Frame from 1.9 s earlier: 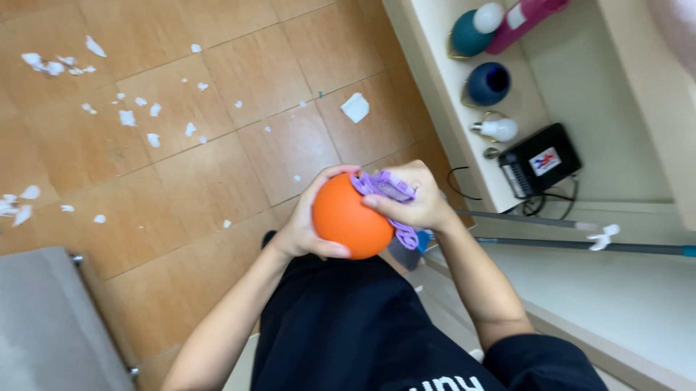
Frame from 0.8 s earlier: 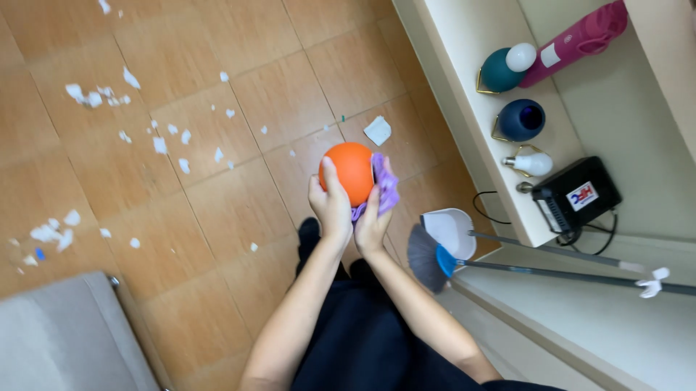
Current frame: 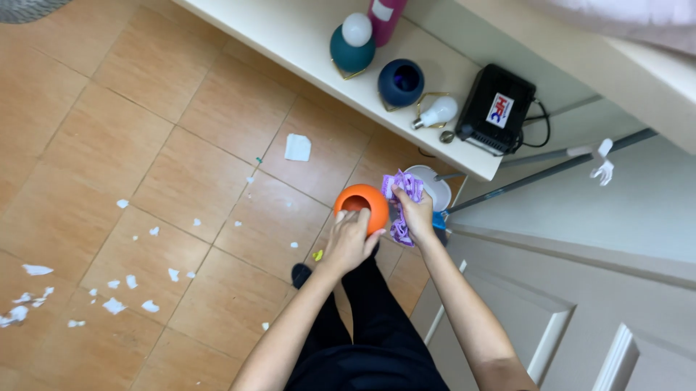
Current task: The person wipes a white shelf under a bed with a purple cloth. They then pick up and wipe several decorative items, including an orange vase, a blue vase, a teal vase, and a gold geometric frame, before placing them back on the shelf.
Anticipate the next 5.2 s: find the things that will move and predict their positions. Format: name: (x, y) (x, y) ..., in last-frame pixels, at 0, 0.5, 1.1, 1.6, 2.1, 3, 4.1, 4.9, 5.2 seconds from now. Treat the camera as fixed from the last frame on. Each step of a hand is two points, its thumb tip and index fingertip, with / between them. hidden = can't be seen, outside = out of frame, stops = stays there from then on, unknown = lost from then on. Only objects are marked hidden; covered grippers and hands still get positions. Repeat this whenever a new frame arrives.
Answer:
orange round vase: (361, 207) (337, 119) (320, 34) (304, 34) (272, 24) stops
purple cloth: (402, 198) (397, 158) (373, 131) (409, 138) (436, 134) (457, 139) (352, 88) (303, 27) (339, 51)
white light bulb: (438, 112) (438, 112) (438, 112) (438, 112) (438, 112) (428, 116) (330, 105) outside outside
left hand: (382, 230)/(367, 218) (352, 134)/(348, 120) (323, 39)/(322, 27) (311, 42)/(305, 22) (304, 41)/(284, 2) (415, 126)/(409, 117) (329, 109)/(316, 68) outside outside
right hand: (396, 187)/(397, 186) (390, 152)/(390, 153) (372, 119)/(372, 121) (403, 130)/(404, 132) (432, 126)/(437, 128) (455, 131)/(456, 131) (329, 102)/(331, 71) (285, 17)/(291, 7) (324, 39)/(331, 36)

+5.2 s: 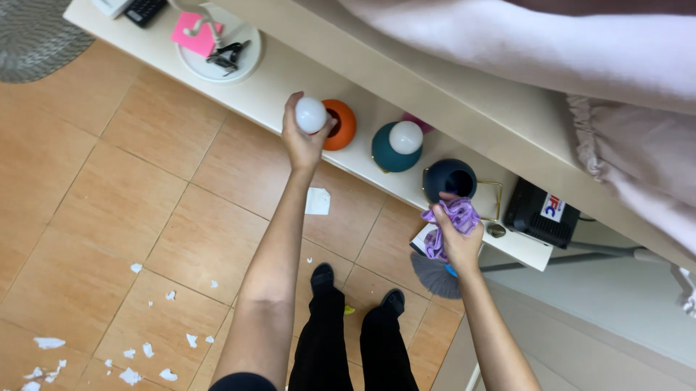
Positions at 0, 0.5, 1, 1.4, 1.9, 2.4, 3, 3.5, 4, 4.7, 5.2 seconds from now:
purple cloth: (454, 220) (481, 225) (470, 224) (473, 228) (496, 345) (464, 380) outside (287, 382) (286, 356) (367, 348) (391, 317)
white light bulb: (310, 114) (319, 117) (327, 125) stops
gold geometric frame: (486, 201) (486, 201) (486, 201) (477, 205) (470, 275) (427, 340) outside (270, 381) (256, 349) (328, 376) (352, 334)
left hand: (335, 121)/(302, 93) (346, 126)/(314, 96) (359, 150)/(303, 116) (367, 246)/(342, 235) (469, 302)/(480, 295) (418, 335)/(424, 349) outside outside (228, 371)/outside (286, 329)/(301, 360) (318, 304)/(340, 323)
right hand: (436, 207)/(439, 197) (470, 215)/(477, 214) (466, 229)/(478, 210) (473, 231)/(475, 222) (502, 329)/(506, 321) outside/(464, 365) outside outside/(287, 377) (278, 369)/(282, 337) (369, 330)/(354, 320) (401, 308)/(386, 299)

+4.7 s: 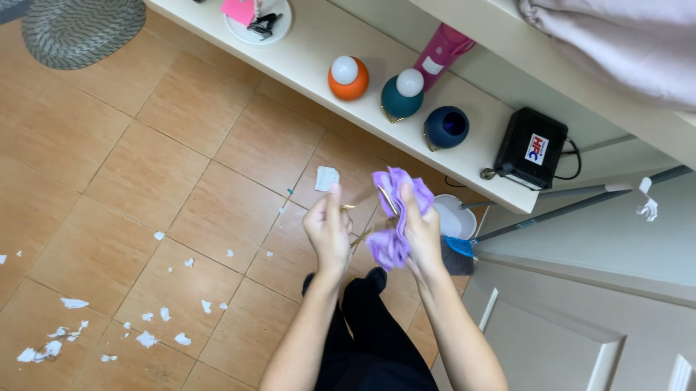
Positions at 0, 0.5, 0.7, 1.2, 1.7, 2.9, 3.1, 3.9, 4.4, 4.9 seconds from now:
orange round vase: (348, 79) (348, 79) (348, 79) (348, 79) (348, 79) (360, 66) (359, 41) (327, 21) (309, 23) (309, 23)
purple cloth: (397, 212) (415, 195) (384, 188) (301, 131) (340, 117) (358, 106) (358, 90) (332, 69) (347, 92) (393, 163)
white light bulb: (344, 70) (344, 70) (344, 70) (344, 70) (344, 70) (355, 55) (352, 30) (317, 1) stops
gold geometric frame: (368, 217) (382, 195) (361, 196) (274, 118) (306, 55) (318, 44) stops
left hand: (330, 185)/(342, 215) (350, 192)/(369, 209) (322, 199)/(346, 204) (254, 122)/(265, 132) (288, 44)/(296, 55) (338, 40)/(345, 51) (328, 16)/(340, 25) (302, 3)/(309, 11) (288, 28)/(290, 33) (378, 112)/(378, 109)
right hand: (400, 189)/(384, 194) (425, 183)/(410, 183) (392, 166)/(380, 174) (301, 122)/(304, 124) (348, 96)/(348, 114) (371, 81)/(382, 72) (370, 59)/(385, 51) (338, 47)/(354, 25) (360, 76)/(354, 73) (400, 143)/(401, 149)

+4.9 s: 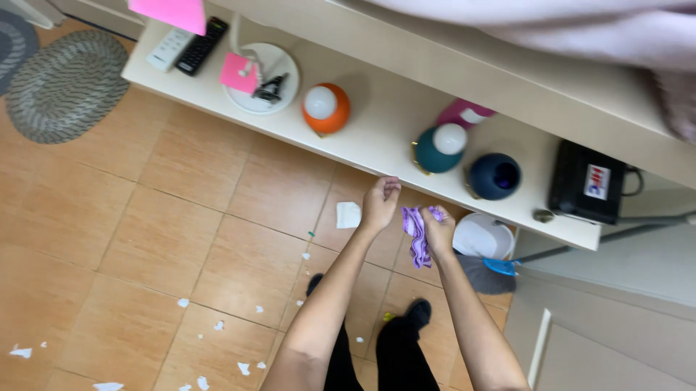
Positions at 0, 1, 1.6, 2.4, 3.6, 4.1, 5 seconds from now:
purple cloth: (419, 231) (504, 221) (507, 250) (342, 168) (346, 186) (408, 332) outside
dark blue round vase: (494, 176) (486, 180) (483, 201) (339, 130) (328, 147) stops
purple pen: hidden hidden hidden hidden (287, 147) (385, 311) outside
left hand: (397, 185)/(395, 179) (485, 199)/(479, 175) (478, 214)/(492, 189) (281, 184)/(282, 170) (277, 148)/(275, 137) (395, 316)/(394, 304) outside
right hand: (422, 208)/(424, 213) (515, 191)/(517, 178) (522, 218)/(523, 202) (350, 138)/(351, 133) (362, 157)/(361, 156) (397, 322)/(400, 299) outside

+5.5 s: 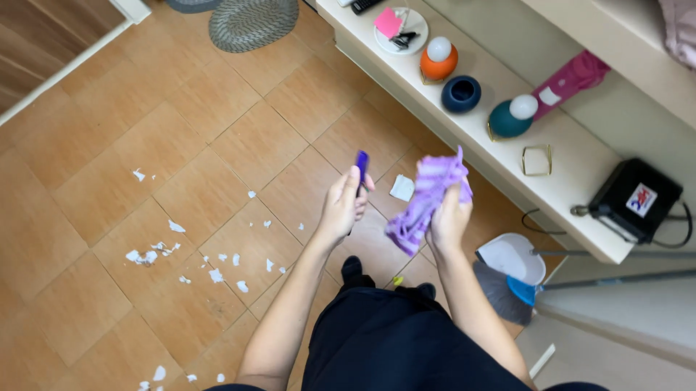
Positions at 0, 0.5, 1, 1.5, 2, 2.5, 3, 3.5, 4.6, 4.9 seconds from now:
purple cloth: (430, 195) (402, 192) (421, 197) (472, 210) (456, 148) (431, 113) (419, 126) (422, 192) (354, 248) (347, 272)
dark blue round vase: (461, 93) (461, 93) (461, 93) (461, 93) (461, 93) (447, 82) (430, 95) (394, 156) (348, 205) (352, 210)
purple pen: (359, 179) (394, 206) (413, 172) (436, 174) (466, 125) (463, 112) stops
left hand: (349, 171)/(366, 185) (387, 196)/(388, 199) (420, 162)/(425, 159) (451, 156)/(457, 158) (425, 143)/(429, 150) (398, 148)/(403, 153) (393, 114)/(392, 108) (368, 148)/(395, 144) (319, 226)/(344, 197) (304, 212)/(345, 204)
right hand: (460, 173)/(440, 168) (422, 154)/(405, 164) (427, 182)/(430, 169) (458, 190)/(459, 191) (457, 125)/(465, 128) (432, 97)/(452, 81) (414, 108)/(425, 98) (410, 163)/(405, 154) (352, 229)/(356, 220) (331, 266)/(351, 250)

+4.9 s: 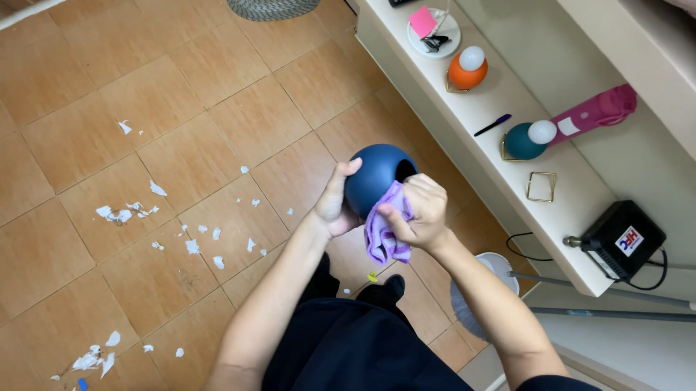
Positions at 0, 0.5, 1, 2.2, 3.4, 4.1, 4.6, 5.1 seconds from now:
purple cloth: (387, 225) (407, 212) (390, 218) (416, 182) (413, 187) (443, 231) (449, 210) (471, 231)
dark blue round vase: (381, 178) (379, 189) (389, 183) (392, 174) (403, 161) (397, 237) (418, 208) (449, 198)
left hand: (349, 158)/(384, 165) (348, 180)/(394, 169) (360, 151)/(398, 165) (374, 160)/(410, 161) (405, 172)/(395, 129) (414, 209)/(392, 209) (437, 185)/(413, 200) (454, 190)/(433, 206)
right hand: (372, 215)/(394, 204) (406, 188)/(415, 198) (399, 191)/(410, 188) (408, 170)/(426, 156) (426, 161)/(424, 170) (419, 195)/(415, 212) (471, 187)/(456, 176) (468, 197)/(447, 191)

